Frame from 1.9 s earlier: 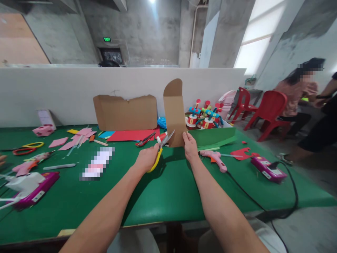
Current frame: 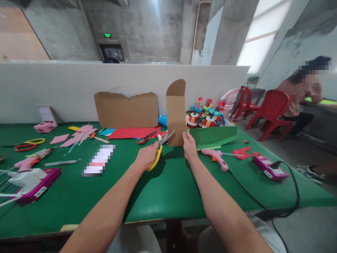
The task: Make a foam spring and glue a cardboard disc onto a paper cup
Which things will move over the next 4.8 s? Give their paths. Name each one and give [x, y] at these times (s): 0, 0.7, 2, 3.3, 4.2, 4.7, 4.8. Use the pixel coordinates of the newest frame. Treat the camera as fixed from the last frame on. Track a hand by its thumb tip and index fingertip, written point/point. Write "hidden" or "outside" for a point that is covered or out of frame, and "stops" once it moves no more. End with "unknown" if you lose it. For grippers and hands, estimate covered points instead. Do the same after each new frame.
long brown cardboard strip: [176, 114] [177, 113] [174, 114] [172, 118] [167, 117] stops
right hand: [183, 132]/[180, 133] [184, 131]/[181, 131] [183, 132]/[180, 132] [180, 134]/[177, 134] [175, 133]/[172, 132] [175, 135]/[176, 131] [175, 135]/[176, 131]

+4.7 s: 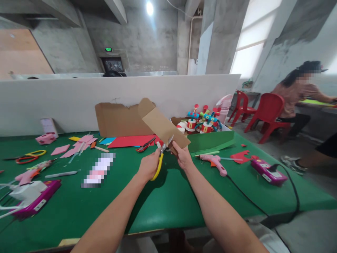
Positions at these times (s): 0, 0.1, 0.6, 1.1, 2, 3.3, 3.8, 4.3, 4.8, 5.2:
long brown cardboard strip: [163, 124] [163, 124] [163, 121] [162, 126] [161, 124] [160, 126] [160, 127] [160, 129] [161, 130] [161, 132]

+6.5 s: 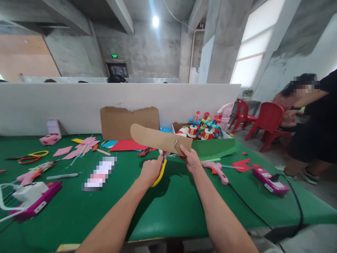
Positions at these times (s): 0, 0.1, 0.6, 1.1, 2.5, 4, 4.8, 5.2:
long brown cardboard strip: [161, 140] [160, 140] [158, 142] [157, 143] [135, 158] stops
scissors with yellow and red handles: [164, 161] [165, 161] [161, 162] [161, 161] [149, 153] [145, 151] [148, 152] [157, 155]
small brown cardboard piece: hidden hidden hidden hidden [176, 148] [161, 154] [163, 154] [181, 147]
left hand: [160, 165]/[161, 160] [160, 165]/[160, 161] [159, 165]/[160, 162] [158, 164]/[158, 161] [157, 154]/[159, 149] [158, 153]/[153, 146] [161, 155]/[156, 148] [159, 161]/[160, 153]
right hand: [178, 146]/[179, 146] [178, 147]/[179, 147] [176, 148]/[178, 148] [174, 149]/[176, 148] [174, 149]/[174, 146] [161, 158]/[161, 165] [167, 152]/[166, 153] [179, 145]/[182, 142]

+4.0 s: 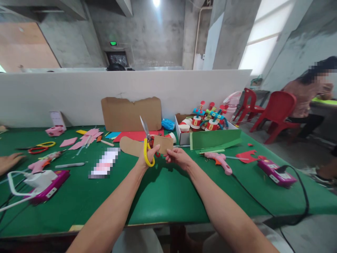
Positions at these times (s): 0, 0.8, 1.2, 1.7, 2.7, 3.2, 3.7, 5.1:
scissors with yellow and red handles: [148, 142] [151, 143] [160, 146] [165, 149] stops
small brown cardboard piece: [164, 145] [166, 145] [185, 138] [181, 142] [182, 143] [182, 143] [182, 143] [179, 147]
left hand: [161, 143]/[156, 136] [164, 146]/[159, 139] [163, 151]/[163, 144] [163, 156]/[166, 146] [163, 154]/[164, 149] [163, 154]/[164, 150] [163, 154]/[164, 151] [165, 154]/[165, 148]
right hand: [165, 149]/[165, 156] [170, 143]/[169, 144] [183, 136]/[186, 133] [179, 137]/[180, 135] [178, 138]/[180, 135] [179, 138]/[180, 136] [179, 138]/[180, 136] [175, 142]/[175, 140]

